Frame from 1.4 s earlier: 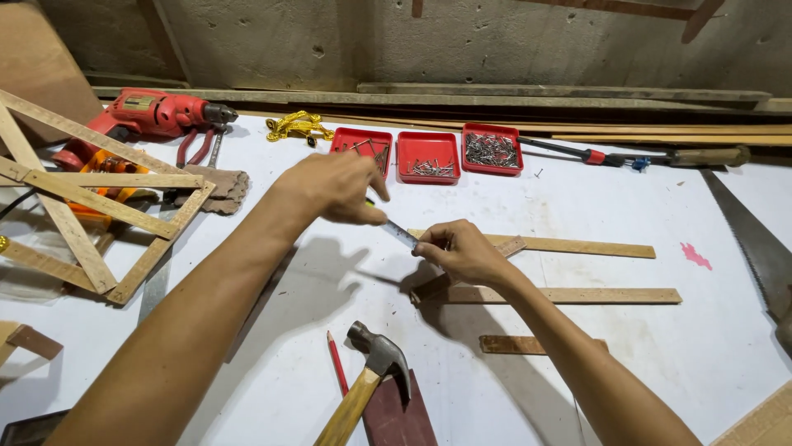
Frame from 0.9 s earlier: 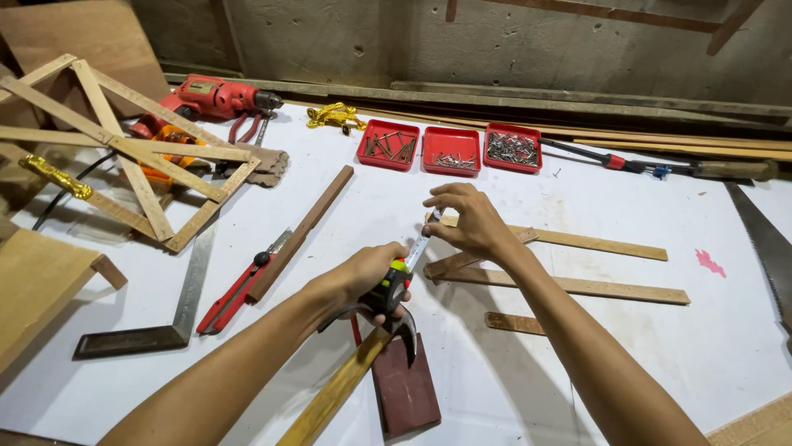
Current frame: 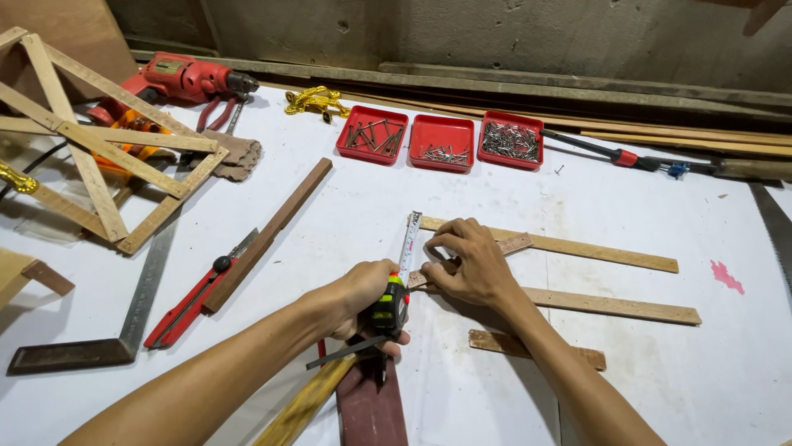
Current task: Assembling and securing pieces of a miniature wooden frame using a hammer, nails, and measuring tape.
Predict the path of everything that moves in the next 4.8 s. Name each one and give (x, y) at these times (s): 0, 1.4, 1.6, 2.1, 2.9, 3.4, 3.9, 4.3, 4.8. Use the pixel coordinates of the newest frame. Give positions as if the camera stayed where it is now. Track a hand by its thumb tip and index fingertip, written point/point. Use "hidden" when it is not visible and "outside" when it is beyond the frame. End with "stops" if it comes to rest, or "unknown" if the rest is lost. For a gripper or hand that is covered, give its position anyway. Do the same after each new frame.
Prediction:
black and green tape measure: (389, 305) (389, 304) (389, 304) (389, 305) (377, 296) (343, 335) (297, 331) (286, 313) hidden
left hand: (391, 265)/(399, 302) (389, 264)/(403, 300) (389, 263)/(403, 299) (389, 263)/(404, 300) (375, 255)/(394, 290) (350, 316)/(342, 318) (322, 343)/(297, 311) (307, 333)/(285, 302) (319, 337)/(311, 291)
right hand: (426, 269)/(432, 250) (426, 268)/(432, 245) (426, 268)/(432, 245) (426, 269)/(432, 246) (428, 267)/(435, 251) (409, 221)/(410, 225) (334, 327)/(330, 301) (333, 337)/(325, 313) (372, 336)/(364, 293)

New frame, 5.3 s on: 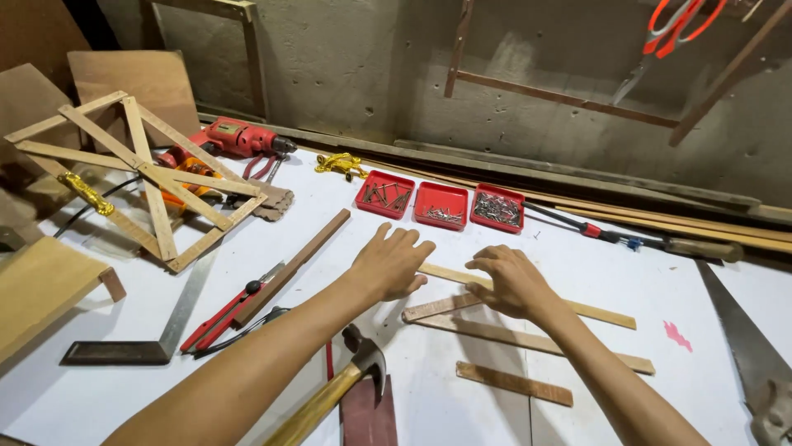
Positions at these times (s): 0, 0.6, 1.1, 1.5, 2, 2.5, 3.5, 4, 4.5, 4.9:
small metal nail: hidden hidden hidden hidden hidden hidden (487, 298) (470, 317) hidden hidden
left hand: (423, 283)/(428, 247) (478, 227)/(474, 220) (491, 216)/(491, 204) (492, 213)/(492, 202) (492, 214)/(492, 203) (500, 217)/(502, 197) (485, 303)/(483, 302) (436, 311)/(441, 312) (412, 315)/(406, 302) (415, 318)/(412, 309)
right hand: (469, 288)/(469, 266) (523, 234)/(524, 232) (507, 217)/(509, 213) (504, 217)/(509, 217) (508, 219)/(509, 218) (519, 209)/(519, 207) (495, 307)/(490, 298) (474, 323)/(469, 319) (449, 315)/(451, 314) (450, 313)/(449, 315)

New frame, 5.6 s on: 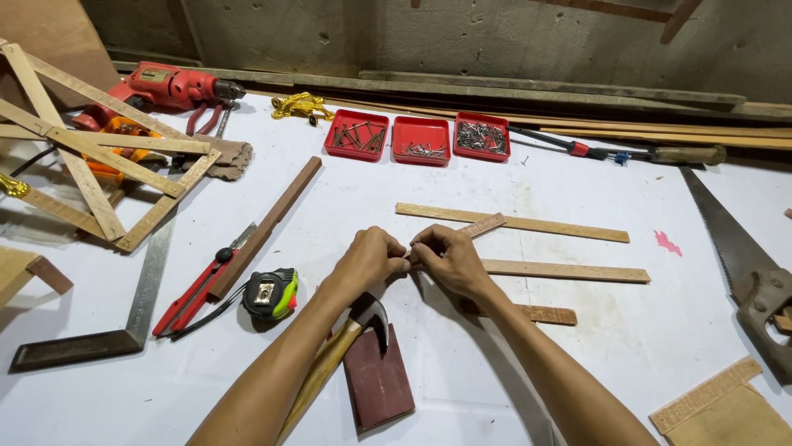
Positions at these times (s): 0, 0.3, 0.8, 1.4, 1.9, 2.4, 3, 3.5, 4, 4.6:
claw hammer with wooden handle: (324, 365) (324, 365) (324, 365) (297, 383) (341, 286) (341, 286) (343, 291) (327, 298) (305, 315) (302, 317)
left hand: (405, 266)/(403, 252) (397, 262)/(403, 252) (397, 264)/(402, 251) (355, 342)/(328, 327) (392, 247)/(382, 248) (397, 251)/(387, 239) (394, 264)/(382, 257) (385, 255)/(374, 251) (359, 284)/(350, 270) (401, 265)/(400, 256)
right hand: (416, 246)/(415, 246) (412, 252)/(412, 251) (409, 254)/(411, 252) (409, 255)/(411, 253) (408, 256)/(408, 252) (409, 256)/(407, 254) (423, 253)/(421, 246) (413, 260)/(411, 251) (415, 259)/(407, 244) (439, 251)/(427, 238)

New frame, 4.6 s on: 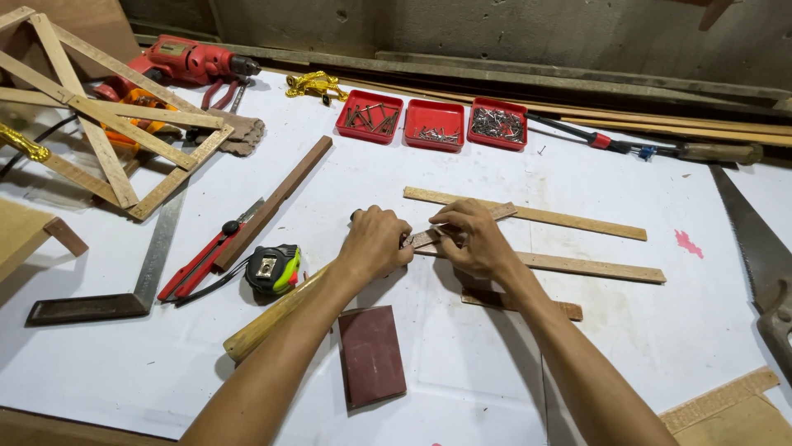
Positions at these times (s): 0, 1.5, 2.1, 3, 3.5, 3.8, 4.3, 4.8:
black and green tape measure: (273, 270) (273, 270) (273, 270) (354, 255) (391, 282) (400, 273) (402, 287) (407, 279)
left hand: (406, 250)/(406, 241) (401, 223)/(400, 225) (301, 264)/(283, 217) (365, 248)/(361, 221) (400, 251)/(398, 269) (403, 237)/(405, 249) (398, 243)/(392, 241) (416, 253)/(392, 241)
right hand: (445, 238)/(434, 224) (439, 247)/(436, 225) (347, 269)/(340, 244) (387, 233)/(387, 238) (418, 182)/(421, 187) stops

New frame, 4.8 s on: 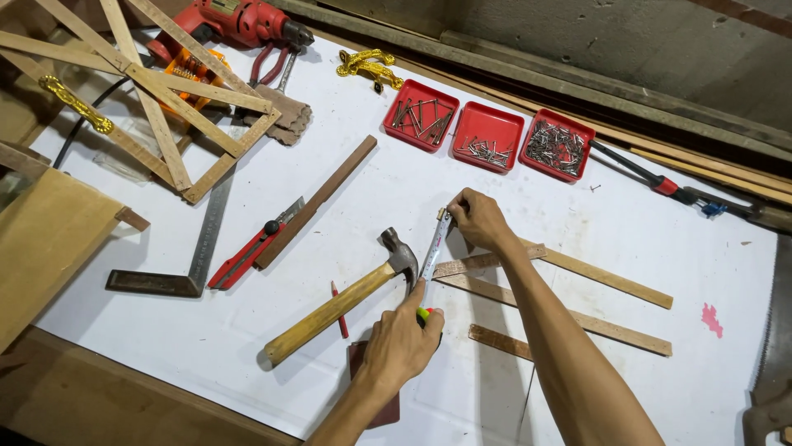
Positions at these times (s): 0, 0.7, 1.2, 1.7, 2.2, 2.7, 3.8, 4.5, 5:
black and green tape measure: (424, 323) (424, 324) (421, 324) (397, 257) (354, 256) (346, 255) stops
small metal nail: hidden hidden hidden hidden hidden hidden hidden (511, 152) (531, 242)
left hand: (437, 314)/(418, 282) (435, 316)/(409, 287) (432, 317)/(411, 287) (421, 272)/(387, 229) (370, 270)/(358, 233) (493, 202)/(497, 193) (496, 134)/(496, 133) (506, 151)/(505, 149) (528, 238)/(523, 241)
right hand: (451, 205)/(455, 211) (449, 205)/(453, 210) (454, 205)/(454, 209) (408, 243)/(404, 241) (441, 260)/(433, 245) (534, 189)/(538, 179) (509, 146)/(516, 138) (514, 156)/(519, 152) (537, 250)/(537, 243)

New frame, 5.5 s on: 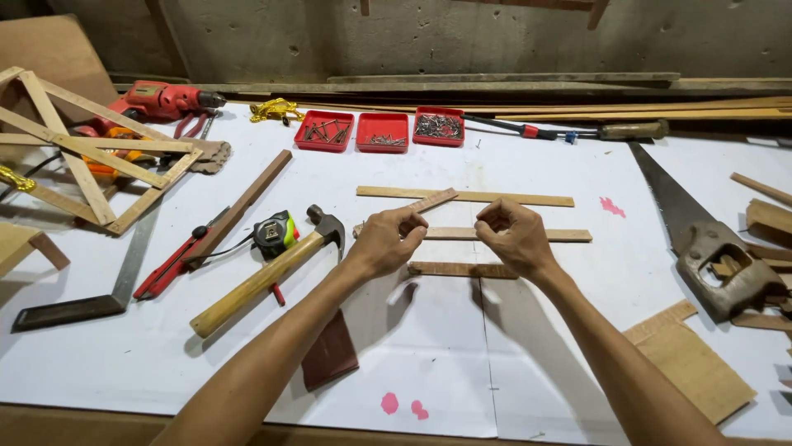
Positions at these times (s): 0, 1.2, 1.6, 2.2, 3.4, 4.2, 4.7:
short pinkish wooden strip: (411, 211) (406, 215) (406, 217) (407, 217) (408, 217) (408, 217) (387, 217)
small metal nail: (478, 222) (458, 190) (468, 187) (466, 192) (451, 197) (450, 199) hidden
left hand: (422, 231)/(422, 230) (434, 202)/(432, 194) (434, 209)/(430, 197) (434, 210)/(428, 205) (435, 208)/(427, 204) (434, 210)/(425, 207) (381, 208)/(371, 196)
right hand: (479, 226)/(481, 225) (462, 192)/(461, 192) (471, 187)/(470, 188) (469, 190)/(468, 190) (454, 197)/(453, 196) (453, 199)/(454, 198) (408, 201)/(407, 185)

